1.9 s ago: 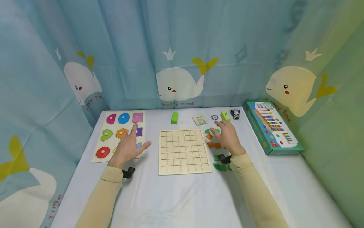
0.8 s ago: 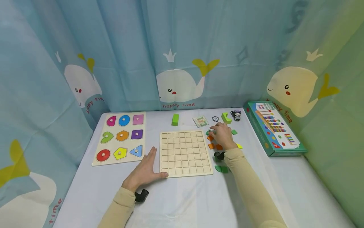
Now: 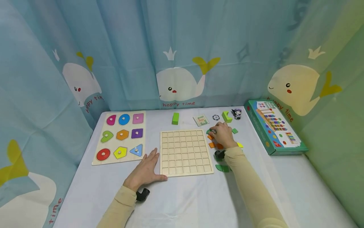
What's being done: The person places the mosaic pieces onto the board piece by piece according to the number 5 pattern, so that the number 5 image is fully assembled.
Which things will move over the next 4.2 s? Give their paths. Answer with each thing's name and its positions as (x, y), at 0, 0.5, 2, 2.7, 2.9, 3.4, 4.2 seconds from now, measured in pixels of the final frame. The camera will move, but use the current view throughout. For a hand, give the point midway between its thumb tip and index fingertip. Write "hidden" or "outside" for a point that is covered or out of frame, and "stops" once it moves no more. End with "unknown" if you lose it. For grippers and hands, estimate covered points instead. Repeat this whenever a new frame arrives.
green quarter-circle mosaic tile: (209, 132) (208, 132) (208, 131) (202, 127) (196, 128) (187, 134) (178, 138)
right hand: (217, 131) (215, 131) (215, 131) (211, 128) (205, 129) (195, 134) (185, 138)

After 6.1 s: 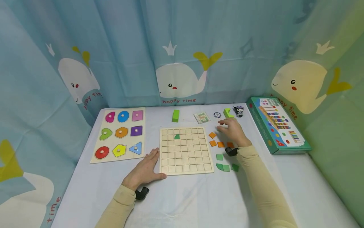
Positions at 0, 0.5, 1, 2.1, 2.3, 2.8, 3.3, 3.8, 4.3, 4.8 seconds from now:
green square mosaic tile: (220, 129) (220, 128) (220, 129) (218, 127) (217, 127) (210, 126) (202, 129) (192, 133) (185, 135) (183, 136)
right hand: (225, 125) (228, 128) (228, 129) (226, 127) (224, 127) (218, 127) (209, 129) (199, 134) (192, 136) (190, 136)

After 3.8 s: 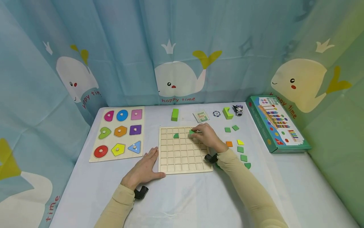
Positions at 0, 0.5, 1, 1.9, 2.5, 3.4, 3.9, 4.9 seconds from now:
green square mosaic tile: (191, 132) (184, 134) stops
right hand: (198, 133) (191, 135) (189, 135) (189, 135) (198, 130) (231, 125) (235, 129) (234, 128)

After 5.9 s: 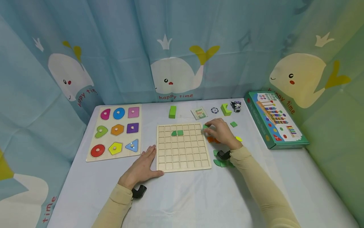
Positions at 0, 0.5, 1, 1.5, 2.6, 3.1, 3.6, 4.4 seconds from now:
green square mosaic tile: (205, 127) (195, 130) (189, 133) (187, 132) stops
right hand: (212, 128) (202, 131) (196, 133) (194, 132) (192, 132) (198, 128) (215, 124) (239, 124)

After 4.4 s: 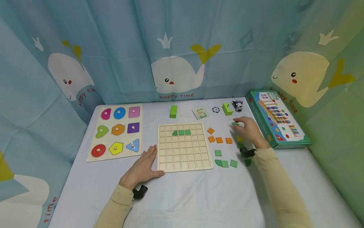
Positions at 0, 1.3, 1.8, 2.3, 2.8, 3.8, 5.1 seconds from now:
green square mosaic tile: (235, 124) (234, 123) (234, 124) (229, 120) (218, 119) (200, 126) (193, 131)
right hand: (241, 123) (241, 124) (243, 124) (237, 120) (224, 119) (207, 126) (200, 132)

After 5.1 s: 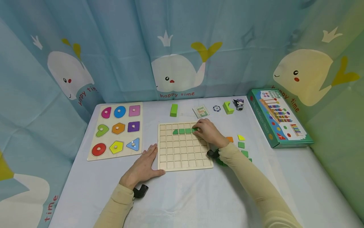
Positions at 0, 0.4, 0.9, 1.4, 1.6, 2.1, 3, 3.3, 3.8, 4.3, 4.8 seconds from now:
orange square mosaic tile: (211, 129) (211, 129) (211, 129) (211, 129) (211, 129) (211, 129) (205, 126) (200, 127) (187, 135) (179, 138) (176, 138)
right hand: (200, 131) (202, 129) (215, 125) (218, 129) (218, 129) (219, 129) (213, 127) (207, 128) (194, 135) (186, 139) (184, 139)

